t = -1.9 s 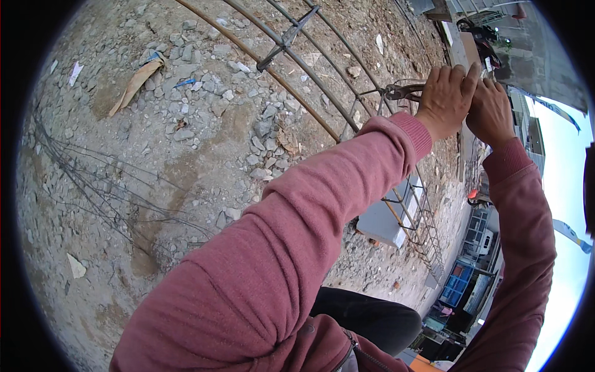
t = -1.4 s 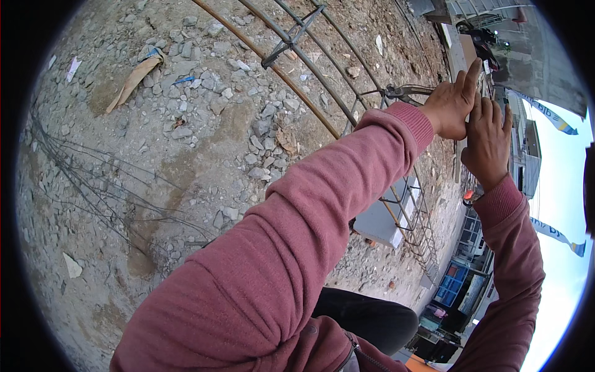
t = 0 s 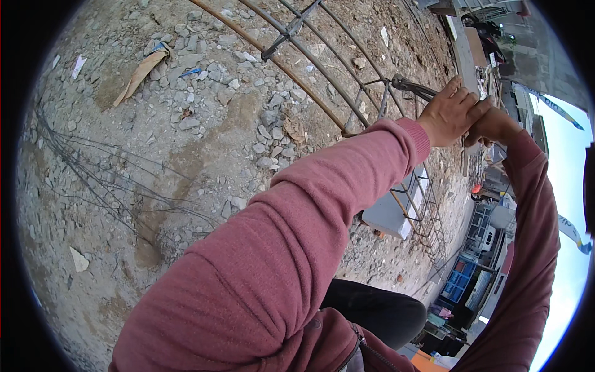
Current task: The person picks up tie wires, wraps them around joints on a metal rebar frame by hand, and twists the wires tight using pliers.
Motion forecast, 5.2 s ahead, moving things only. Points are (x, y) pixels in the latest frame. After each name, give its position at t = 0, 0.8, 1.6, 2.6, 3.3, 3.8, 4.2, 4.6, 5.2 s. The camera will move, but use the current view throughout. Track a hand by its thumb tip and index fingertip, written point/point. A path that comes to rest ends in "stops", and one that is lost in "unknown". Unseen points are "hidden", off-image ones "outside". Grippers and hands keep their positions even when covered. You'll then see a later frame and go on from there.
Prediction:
pliers with orange-red handles: (435, 98) (435, 106) (358, 216) (306, 204) stops
thin metal tie wire: hidden hidden (405, 248) (361, 239) (376, 221) (384, 187) (392, 189) (387, 188) (387, 184)
left hand: (467, 117)/(487, 86) (443, 120)/(474, 93) (347, 235)/(370, 229) (427, 88)/(419, 117) (406, 213)/(410, 181) (407, 171)/(405, 159) (413, 179)/(407, 178) (390, 186)/(394, 175) (387, 172)/(383, 164)
right hand: (467, 140)/(467, 131) (458, 147)/(457, 140) (410, 243)/(405, 247) (373, 239)/(363, 240) (383, 226)/(373, 221) (380, 201)/(380, 190) (380, 192)/(378, 183) (384, 191)/(382, 183) (388, 190)/(385, 181)

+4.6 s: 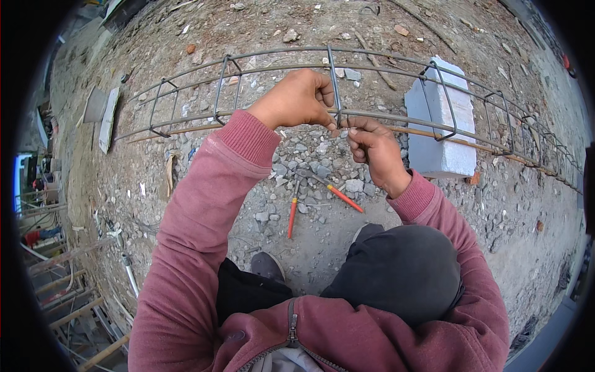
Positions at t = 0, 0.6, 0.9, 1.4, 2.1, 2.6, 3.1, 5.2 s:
pliers with orange-red handles: (313, 193) (313, 193) (313, 193) (313, 193) (313, 193) (313, 193) hidden (378, 304)
thin metal tie wire: (342, 127) (344, 123) (346, 121) (346, 128) (345, 102) (356, 130) (388, 170) (379, 146)
left hand: (333, 124)/(324, 109) (321, 112)/(314, 108) (334, 110)/(332, 113) (333, 114)/(334, 109) (336, 121)/(348, 114) (342, 114)/(350, 109) (336, 105)/(354, 90) (350, 99)/(350, 107)
right hand: (351, 132)/(342, 126) (351, 128)/(343, 120) (353, 128)/(345, 119) (354, 145)/(348, 136) (348, 97)/(353, 93) (353, 145)/(360, 147) (339, 197)/(347, 181) (407, 306)/(412, 290)

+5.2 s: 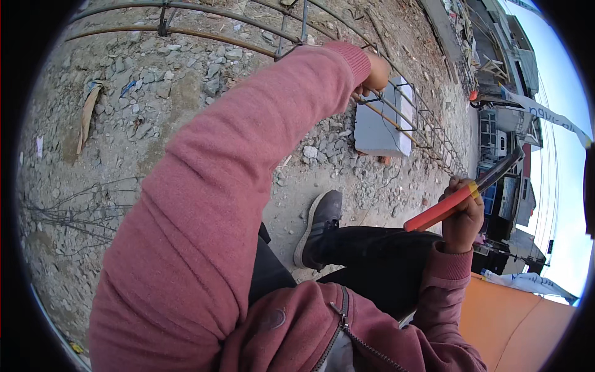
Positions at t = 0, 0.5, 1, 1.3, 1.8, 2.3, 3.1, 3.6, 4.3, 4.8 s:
pliers with orange-red handles: (476, 188) (502, 199) (427, 135) (416, 141) (410, 142) (436, 105) (415, 141) (420, 139) (409, 157) (396, 156)
thin metal tie wire: (386, 126) (399, 143) (399, 144) (396, 148) (399, 151) (407, 148) (429, 233) (429, 203) (373, 210) (374, 238)
left hand: (377, 88)/(368, 91) (385, 95)/(366, 93) (381, 92)/(369, 83) (379, 92)/(366, 86) (380, 92)/(368, 86) (374, 91)/(370, 88) (378, 88)/(370, 87) (372, 91)/(366, 88) (402, 125)/(415, 112) (392, 163)/(394, 162)
right hand: (459, 202)/(462, 193) (488, 207)/(497, 205) (436, 149)/(431, 135) (425, 157)/(418, 145) (421, 159)/(414, 150) (447, 122)/(447, 109) (424, 169)/(421, 163) (433, 166)/(430, 140) (408, 175)/(399, 177) (386, 193)/(388, 175)

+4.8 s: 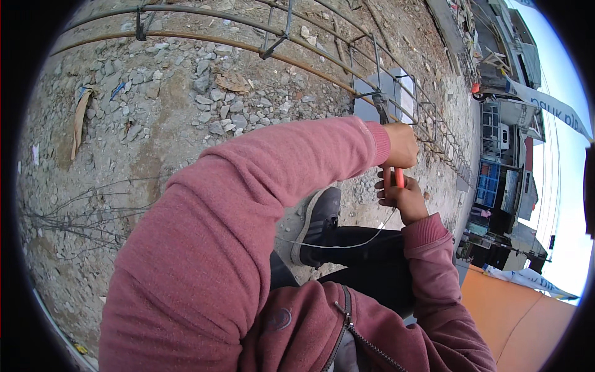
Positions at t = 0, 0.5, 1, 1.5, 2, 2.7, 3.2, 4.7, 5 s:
pliers with orange-red handles: (394, 153) (386, 156) (394, 160) (396, 155) (387, 160) (257, 144) (266, 161) (258, 134) (258, 134)
thin metal tie wire: (372, 238) (371, 176) (472, 190) (470, 208) (454, 199) (333, 178) (322, 154) (336, 157) (341, 178)
left hand: (391, 160)/(393, 158) (386, 175)/(394, 166) (392, 166)/(401, 164) (400, 162)/(404, 163) (375, 174)/(379, 155) (265, 166)/(256, 147) (272, 173)/(266, 153) (331, 159)/(330, 157) (337, 165)/(337, 161)
right hand: (384, 191)/(386, 172) (382, 195)/(377, 190) (394, 198)/(381, 185) (402, 196)/(388, 176) (416, 195)/(399, 179) (342, 165)/(334, 172) (330, 157)/(330, 160) (351, 176)/(341, 152) (352, 180)/(340, 179)

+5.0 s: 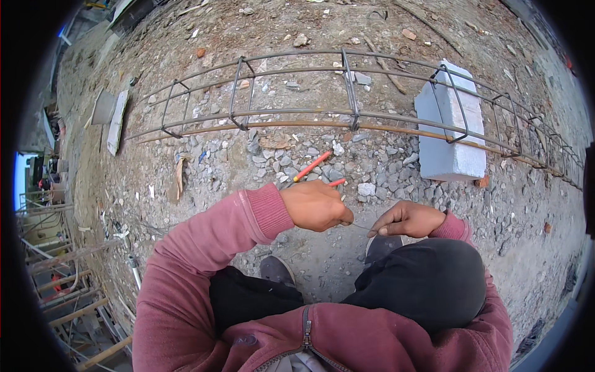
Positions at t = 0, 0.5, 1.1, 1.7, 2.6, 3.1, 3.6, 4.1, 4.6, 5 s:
pliers with orange-red handles: (305, 180) (305, 180) (305, 180) (305, 180) (305, 180) (305, 180) (305, 180) (305, 180) (305, 180) (307, 193)
thin metal tie wire: (363, 227) (393, 206) (434, 135) (396, 136) (408, 175) (414, 151) (355, 52) (421, 12) (345, 20) (351, 29)
left hand: (344, 213)/(351, 208) (344, 47)/(337, 54) (344, 43)/(340, 58) (342, 47)/(351, 45) (330, 63)/(328, 61) (340, 57)/(348, 49) (347, 59)/(352, 56) (347, 54)/(348, 55) (364, 44)/(354, 44) (343, 54)/(350, 48)
right hand: (383, 228)/(373, 227) (410, 219)/(398, 223) (404, 89)/(397, 92) (361, 77)/(356, 74) (355, 73)/(351, 70) (358, 65)/(353, 68) (369, 60)/(367, 59) (361, 43)/(364, 39) (313, 193)/(311, 186) (321, 192)/(321, 183)

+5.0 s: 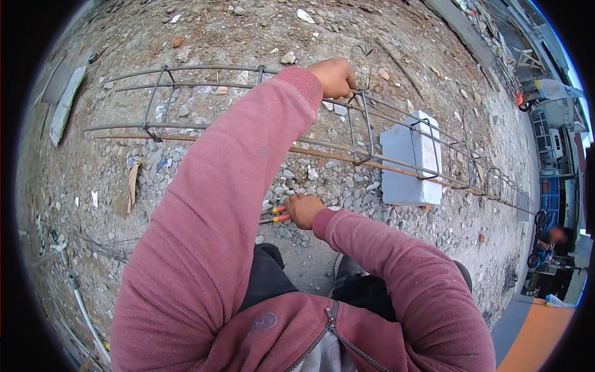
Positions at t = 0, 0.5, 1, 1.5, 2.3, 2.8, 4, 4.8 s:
pliers with orange-red handles: (279, 214) (444, 119) (417, 74) (417, 67) (395, 59) (418, 86) (426, 89) (407, 83)
thin metal tie wire: (368, 73) (356, 67) hidden hidden hidden hidden hidden hidden
left hand: (355, 93)/(358, 88) (359, 96)/(358, 91) (357, 98)/(358, 91) (359, 98)/(359, 92) (357, 99)/(355, 94) (353, 99)/(354, 93) (348, 93)/(354, 93) (455, 97)/(454, 48)
right hand: (293, 213)/(292, 204) (471, 144)/(465, 134) (450, 69)/(430, 53) (455, 61)/(421, 45) (405, 42)/(403, 41) (459, 105)/(449, 83) (466, 91)/(447, 72) (464, 99)/(462, 89)

